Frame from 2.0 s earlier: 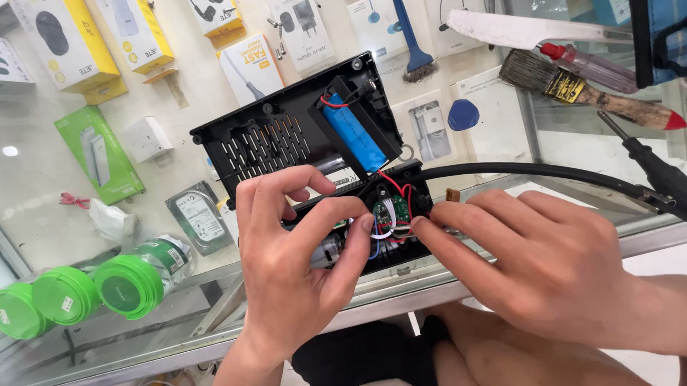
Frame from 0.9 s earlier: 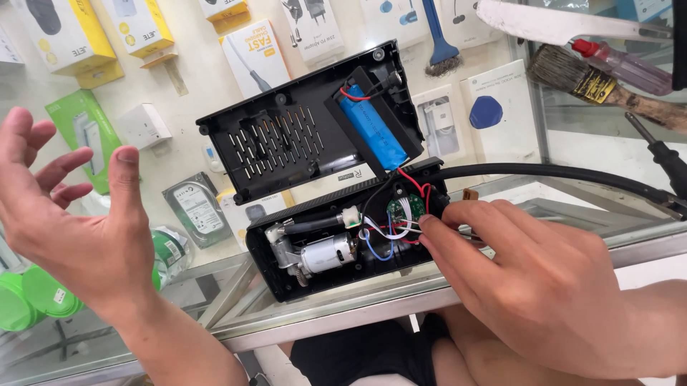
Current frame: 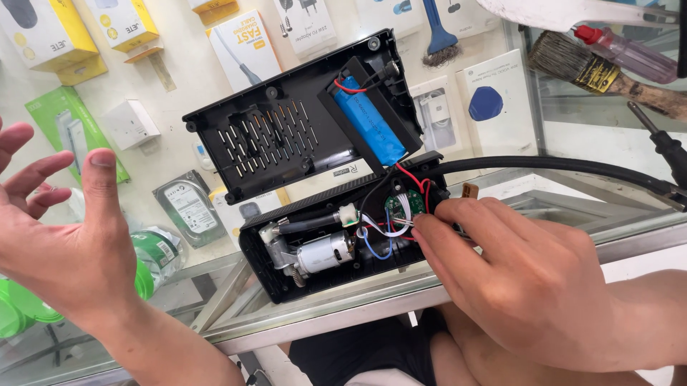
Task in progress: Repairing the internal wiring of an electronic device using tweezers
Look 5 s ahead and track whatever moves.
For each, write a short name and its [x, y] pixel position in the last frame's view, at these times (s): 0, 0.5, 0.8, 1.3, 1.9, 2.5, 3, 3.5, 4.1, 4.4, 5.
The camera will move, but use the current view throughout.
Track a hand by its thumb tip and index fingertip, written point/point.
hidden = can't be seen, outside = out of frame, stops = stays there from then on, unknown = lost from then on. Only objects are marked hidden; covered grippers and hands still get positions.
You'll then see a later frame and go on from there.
curved metal tweezers: [435, 227] [429, 225] [428, 222] [507, 225] [527, 222] [530, 218] [531, 217] [489, 233] [464, 212] [459, 213] [447, 211]
bunch of blue, white and red wires: [386, 233] [384, 233] [384, 233] hidden hidden hidden [428, 221] stops
left hand: [98, 138]/[23, 135] [89, 141]/[13, 131] [260, 210]/[235, 205] [392, 207]/[390, 246] [373, 207]/[396, 249] [384, 209]/[397, 238] [402, 194]/[395, 227] [413, 196]/[397, 216] [409, 203]/[396, 216] stops
right hand: [427, 217]/[427, 229] [427, 220]/[438, 225] [436, 217]/[441, 215] [511, 230]/[517, 214] [535, 228]/[545, 207] [538, 217]/[549, 202] [536, 216]/[549, 202] [514, 245]/[504, 226] [481, 218]/[466, 212] [469, 220]/[462, 215] [468, 227]/[456, 218]

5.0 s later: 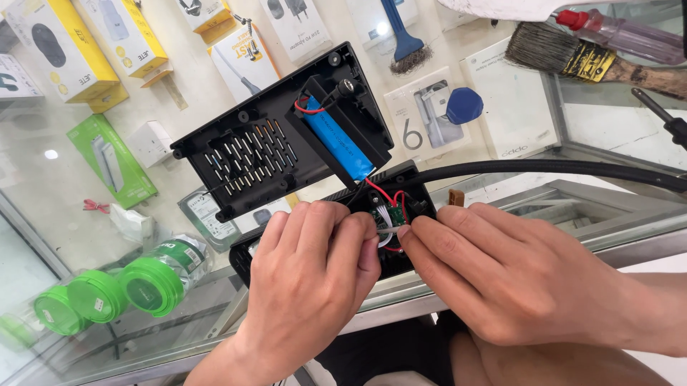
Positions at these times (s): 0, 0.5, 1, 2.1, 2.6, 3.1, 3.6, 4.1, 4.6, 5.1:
curved metal tweezers: [403, 229] [404, 230] [414, 236] [431, 231] [437, 226] [439, 230] [447, 230] [455, 236] [447, 269] [468, 253]
bunch of blue, white and red wires: [384, 237] [386, 238] [385, 240] [386, 238] [385, 239] [391, 238] [386, 241] [368, 246] stops
left hand: [363, 225]/[356, 236] [361, 224]/[355, 235] [362, 223]/[353, 237] [369, 229]/[365, 230] [366, 226]/[365, 217] [384, 219]/[377, 221] [362, 216]/[358, 220] [378, 241]/[376, 240] [395, 294]/[394, 284] [201, 217]/[216, 225]
right hand: [423, 245]/[413, 236] [430, 252]/[418, 232] [435, 287]/[418, 247] [456, 247]/[445, 229] [465, 233]/[453, 221] [461, 232]/[455, 226] [461, 236]/[458, 221] [469, 240]/[471, 225] [463, 273]/[472, 256] [478, 254]/[492, 243]

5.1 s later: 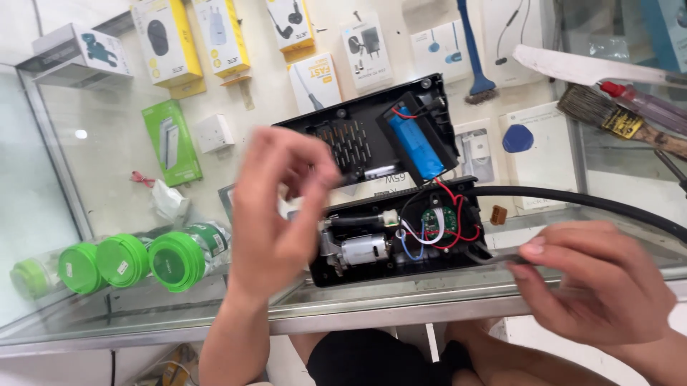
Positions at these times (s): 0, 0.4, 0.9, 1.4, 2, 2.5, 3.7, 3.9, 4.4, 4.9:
curved metal tweezers: [509, 255] [576, 231] [577, 223] [568, 233] [498, 253] [489, 253] [458, 226] stops
bunch of blue, white and red wires: [421, 239] [421, 239] [421, 239] [421, 239] [435, 238] [436, 238] [422, 241] stops
left hand: [324, 170]/[332, 179] [181, 99]/[184, 137] [174, 128]/[119, 83] [283, 125]/[260, 95] [425, 228]/[422, 225] [428, 222]/[426, 227] [409, 220]/[407, 231] [404, 216]/[405, 229] [406, 220]/[408, 228] [407, 223]/[409, 230]
right hand: [516, 259]/[532, 247] [560, 230]/[586, 221] [571, 218]/[591, 215] [556, 226]/[575, 215] [511, 254]/[515, 239] [505, 254]/[501, 238] [500, 239]/[469, 222] [491, 238]/[469, 226] [468, 253]/[464, 221] [464, 265]/[468, 226]

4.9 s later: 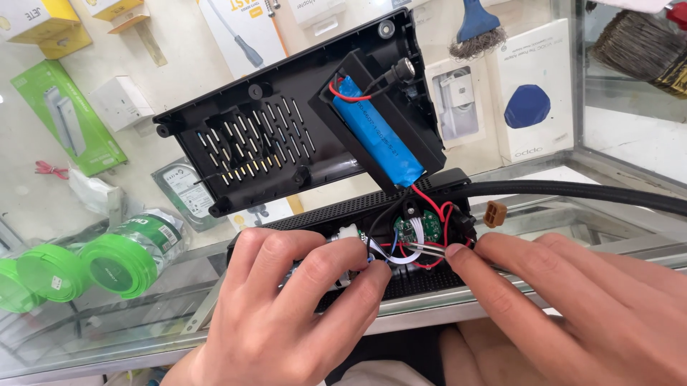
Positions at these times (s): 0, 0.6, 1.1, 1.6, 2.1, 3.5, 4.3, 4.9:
curved metal tweezers: [442, 252] [431, 253] [429, 252] [437, 255] [437, 247] [476, 266] [424, 282] [468, 264]
bunch of blue, white and red wires: [399, 257] [404, 255] [404, 256] [404, 258] [406, 258] [406, 257] [408, 245] [432, 221]
left hand: [372, 268]/[376, 270] [350, 264]/[357, 271] [349, 259]/[355, 271] [359, 259]/[361, 272] [363, 259]/[364, 272] [359, 249]/[360, 275] [328, 255]/[336, 253] [313, 307]/[323, 354]
right hand: [457, 309]/[461, 249] [443, 304]/[447, 249] [439, 312]/[443, 252] [497, 297]/[451, 260] [478, 302]/[448, 254] [500, 268]/[478, 231] [395, 275]/[408, 242] [421, 247]/[426, 227]

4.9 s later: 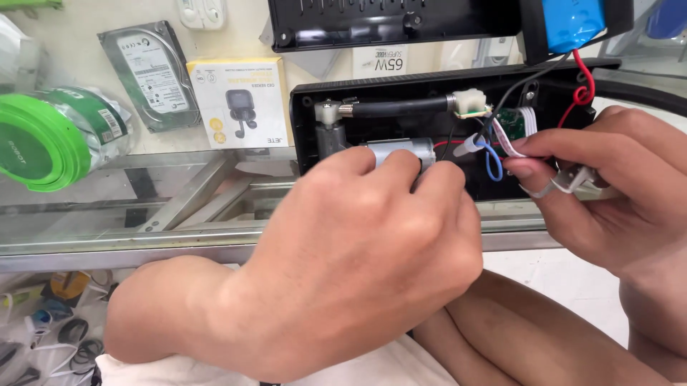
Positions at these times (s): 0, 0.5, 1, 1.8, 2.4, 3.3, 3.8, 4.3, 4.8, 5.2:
curved metal tweezers: [574, 180] [572, 181] [575, 174] [592, 159] [587, 151] [595, 197] [587, 200] hidden hidden hidden
bunch of blue, white and red wires: [496, 150] [508, 146] [515, 136] [521, 125] [521, 121] [534, 130] [574, 131] [593, 136] [574, 125] [560, 117]
left hand: [410, 196]/[411, 250] [483, 162]/[474, 160] [435, 174]/[424, 243] [523, 132]/[495, 147] [547, 134]/[499, 153] [587, 133]/[549, 149] [582, 165]/[568, 158] [610, 168]/[610, 163] [600, 175]/[563, 167] [605, 183]/[572, 166]
right hand: [517, 160]/[525, 140] [518, 157]/[528, 134] [517, 146]/[525, 132] [522, 133]/[533, 136] [530, 118]/[539, 135] [575, 171]/[556, 148] [571, 173]/[550, 146] [536, 189]/[538, 147] [558, 166]/[552, 159] [561, 166]/[540, 150]

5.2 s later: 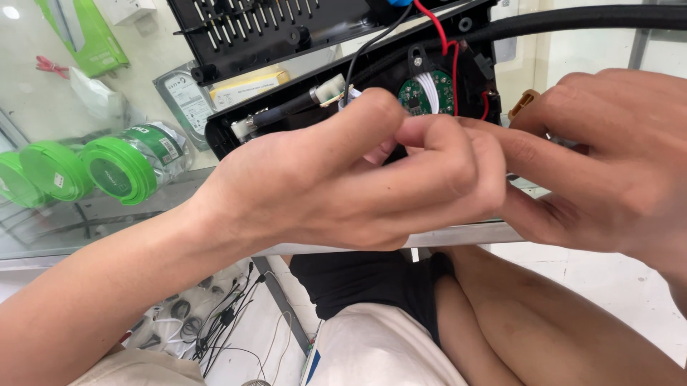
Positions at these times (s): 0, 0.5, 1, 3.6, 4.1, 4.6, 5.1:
curved metal tweezers: hidden [498, 177] [487, 183] [455, 228] [491, 213] [533, 195] [551, 147]
bunch of blue, white and red wires: [360, 99] [380, 113] [390, 125] [392, 150] [389, 146] [389, 146] [434, 141]
left hand: [413, 165]/[413, 147] [413, 144]/[440, 124] [376, 131]/[423, 126] unknown
right hand: [475, 142]/[450, 127] [478, 143]/[467, 135] [462, 159]/[450, 129] [430, 215]/[421, 168] [432, 231]/[433, 175] [528, 176]/[519, 127] [611, 147]/[590, 120]

